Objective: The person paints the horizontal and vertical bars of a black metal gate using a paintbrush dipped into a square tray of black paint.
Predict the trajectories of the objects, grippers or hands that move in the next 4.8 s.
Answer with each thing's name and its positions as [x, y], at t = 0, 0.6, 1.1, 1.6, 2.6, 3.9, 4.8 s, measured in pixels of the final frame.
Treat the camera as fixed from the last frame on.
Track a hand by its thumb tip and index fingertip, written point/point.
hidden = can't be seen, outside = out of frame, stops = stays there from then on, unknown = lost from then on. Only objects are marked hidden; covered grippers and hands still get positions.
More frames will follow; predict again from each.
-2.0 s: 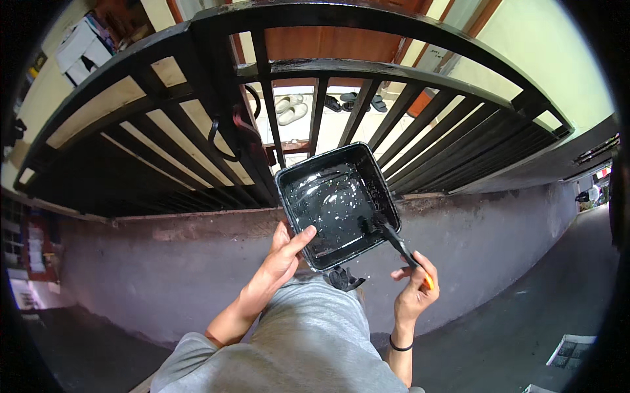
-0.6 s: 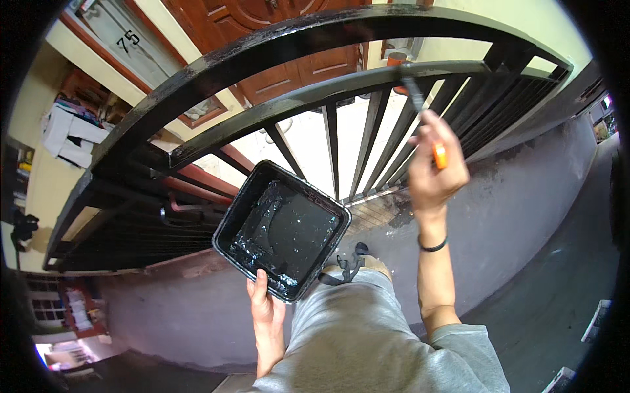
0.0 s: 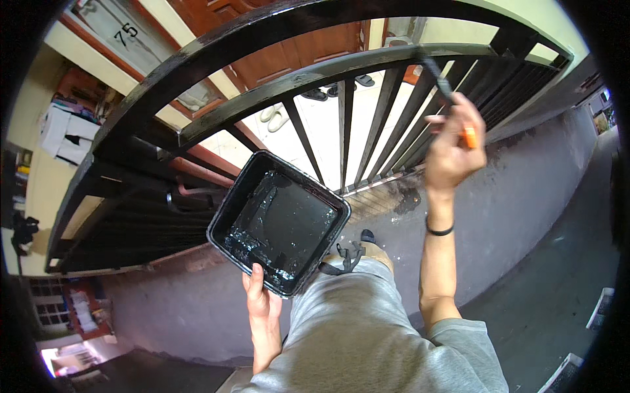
square black paint tray: [279, 224] [282, 224] [282, 223] [284, 223] [283, 225] [314, 210] [332, 201]
black paintbrush with orange tip: [448, 96] [415, 117] [390, 112] [415, 105] [386, 48] [443, 104] [506, 85]
left hand: [253, 265]/[256, 243] [253, 264]/[258, 244] [254, 266]/[259, 245] [256, 265]/[259, 243] [258, 267]/[258, 246] [289, 255]/[289, 234] [313, 248]/[312, 226]
right hand: [458, 109]/[455, 97] [420, 139]/[423, 121] [389, 131]/[395, 114] [411, 119]/[417, 104] [376, 27]/[382, 30] [462, 106]/[453, 95] [511, 89]/[509, 83]

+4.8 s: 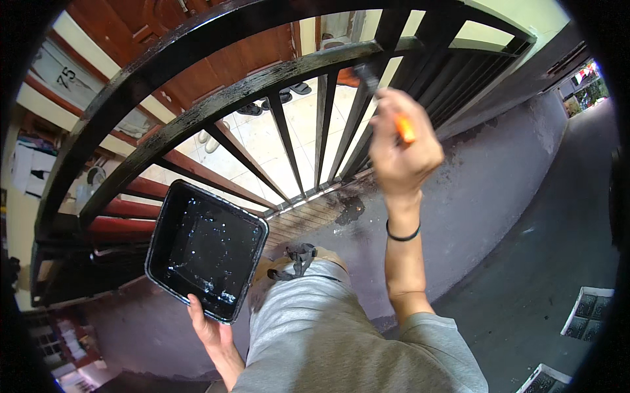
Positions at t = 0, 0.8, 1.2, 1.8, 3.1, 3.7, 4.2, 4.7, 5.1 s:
square black paint tray: [207, 251] [228, 242] [221, 260] [221, 276] [214, 284] [170, 286] [169, 284] [165, 287] [165, 291]
black paintbrush with orange tip: [384, 100] [343, 41] [358, 17] [388, 44] [321, 79] [193, 139] [74, 222] [64, 230] [69, 220]
left hand: [187, 297]/[192, 274] [205, 283]/[205, 257] [204, 298]/[202, 272] [207, 312]/[204, 287] [211, 321]/[207, 303] [161, 316]/[163, 293] [161, 312]/[162, 292] [159, 314]/[160, 295] [158, 317]/[160, 296]
right hand: [391, 104]/[392, 94] [347, 36]/[354, 35] [342, 9]/[354, 19] [376, 36]/[388, 39] [312, 73]/[318, 69] [182, 131]/[200, 121] [62, 218]/[73, 211] [51, 228]/[60, 214] [51, 217]/[62, 203]

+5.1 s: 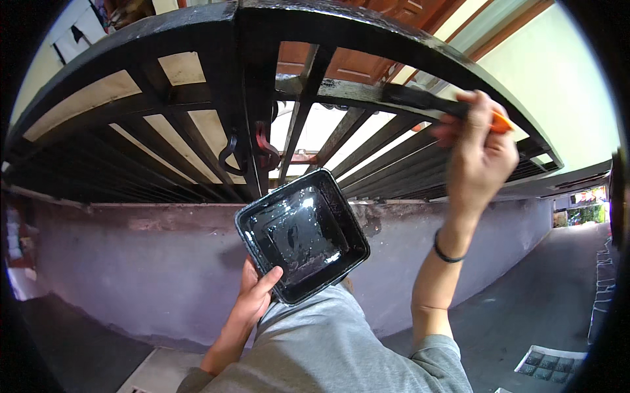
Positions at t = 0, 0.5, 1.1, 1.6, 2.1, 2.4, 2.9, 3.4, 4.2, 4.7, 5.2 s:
square black paint tray: [302, 236] [301, 238] [296, 241] [288, 240] [295, 241] [303, 237] [338, 232] [373, 240] [385, 234] [388, 230] [390, 236]
black paintbrush with orange tip: [446, 106] [383, 89] [469, 151] [478, 175] [484, 167] [479, 173] [514, 179] [522, 188] [515, 183] [514, 178] [518, 163]
left hand: [280, 268]/[271, 242] [279, 272]/[269, 245] [271, 273]/[264, 244] [258, 269]/[257, 245] [263, 269]/[262, 246] [271, 265]/[273, 242] [317, 268]/[313, 244] [364, 279]/[358, 256] [379, 274]/[368, 249] [378, 266]/[367, 244] [371, 264]/[362, 241]
right hand: [475, 95]/[459, 91] [411, 80]/[398, 79] [471, 153]/[468, 144] [480, 181]/[480, 171] [487, 177]/[486, 169] [482, 179]/[486, 174] [512, 184]/[513, 179] [520, 190]/[520, 185] [516, 188]/[516, 183] [508, 184]/[516, 177] [513, 169]/[517, 165]

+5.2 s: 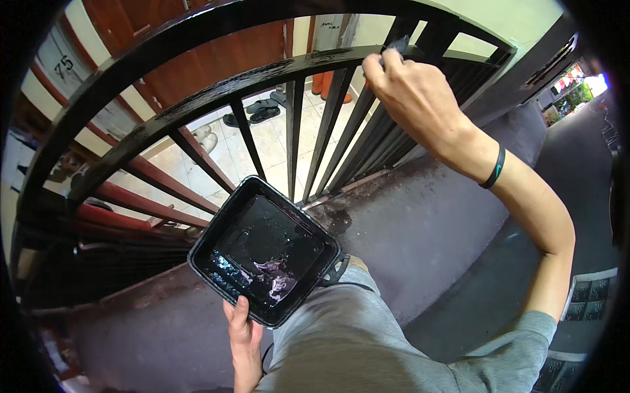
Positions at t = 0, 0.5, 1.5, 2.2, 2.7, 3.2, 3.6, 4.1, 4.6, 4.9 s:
square black paint tray: [265, 252] [232, 269] [229, 276] [241, 261] [240, 261] [240, 259] [238, 257] [214, 275] [191, 285] [188, 288]
black paintbrush with orange tip: [388, 56] [384, 58] [393, 82] [447, 68] [437, 76] [427, 106] [434, 88] [391, 101] [271, 65] [134, 145]
left hand: [239, 297]/[236, 270] [209, 309]/[206, 282] [204, 317]/[204, 290] [219, 307]/[218, 281] [220, 307]/[219, 284] [219, 307]/[220, 282] [220, 309]/[215, 283] [210, 321]/[204, 300] [191, 324]/[186, 308] [189, 324]/[180, 310]
right hand: [387, 72]/[386, 61] [385, 72]/[380, 60] [389, 97]/[393, 80] [454, 74]/[451, 62] [436, 83]/[441, 70] [420, 117]/[431, 103] [439, 101]/[444, 88] [397, 116]/[396, 101] [277, 86]/[278, 63] [141, 158]/[134, 141]

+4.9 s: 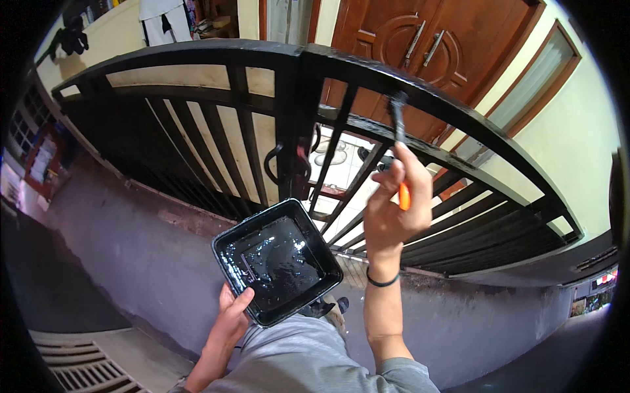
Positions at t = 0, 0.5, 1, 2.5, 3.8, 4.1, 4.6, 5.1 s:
square black paint tray: [277, 262] [270, 259] [287, 256] [245, 263] [191, 248] [192, 248] stops
black paintbrush with orange tip: [401, 149] [336, 173] [345, 258] [307, 289] [309, 188] [318, 182] [313, 186] [309, 167]
left hand: [253, 290]/[247, 270] [241, 283]/[240, 266] [259, 279]/[259, 254] [219, 283]/[224, 266] [152, 265]/[163, 254] [152, 265]/[165, 252] [154, 266]/[167, 256] [156, 269]/[170, 253]
right hand: [398, 163]/[403, 147] [334, 189]/[338, 173] [371, 249]/[362, 250] [342, 305]/[330, 293] [306, 210]/[315, 197] [317, 197]/[326, 182] [312, 202]/[320, 185] [305, 178]/[310, 163]

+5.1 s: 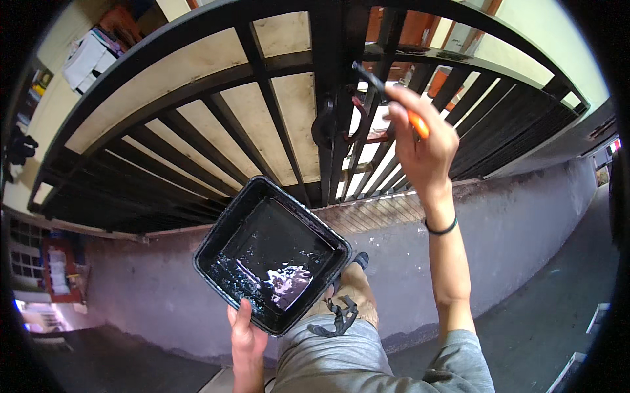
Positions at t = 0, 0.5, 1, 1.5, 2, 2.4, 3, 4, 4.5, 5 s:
square black paint tray: [273, 255] [271, 255] [271, 255] [272, 256] [273, 257] [274, 257] [265, 263] [260, 264] [263, 263] [266, 258]
black paintbrush with orange tip: [390, 97] [389, 126] [387, 104] [385, 58] [440, 37] [361, 133] [349, 154] [388, 98] [400, 109] [407, 113]
left hand: [241, 300]/[243, 275] [243, 301]/[243, 273] [244, 302]/[243, 275] [243, 303]/[243, 275] [242, 302]/[240, 276] [242, 301]/[243, 276] [235, 307]/[235, 282] [231, 310]/[231, 284] [234, 309]/[233, 286] [235, 308]/[236, 284]
right hand: [388, 110]/[391, 91] [385, 137]/[390, 115] [387, 128]/[390, 106] [385, 90]/[392, 63] [428, 45]/[425, 21] [353, 153]/[362, 133] [344, 164]/[350, 149] [390, 103]/[386, 91] [409, 118]/[400, 103] [426, 132]/[416, 117]

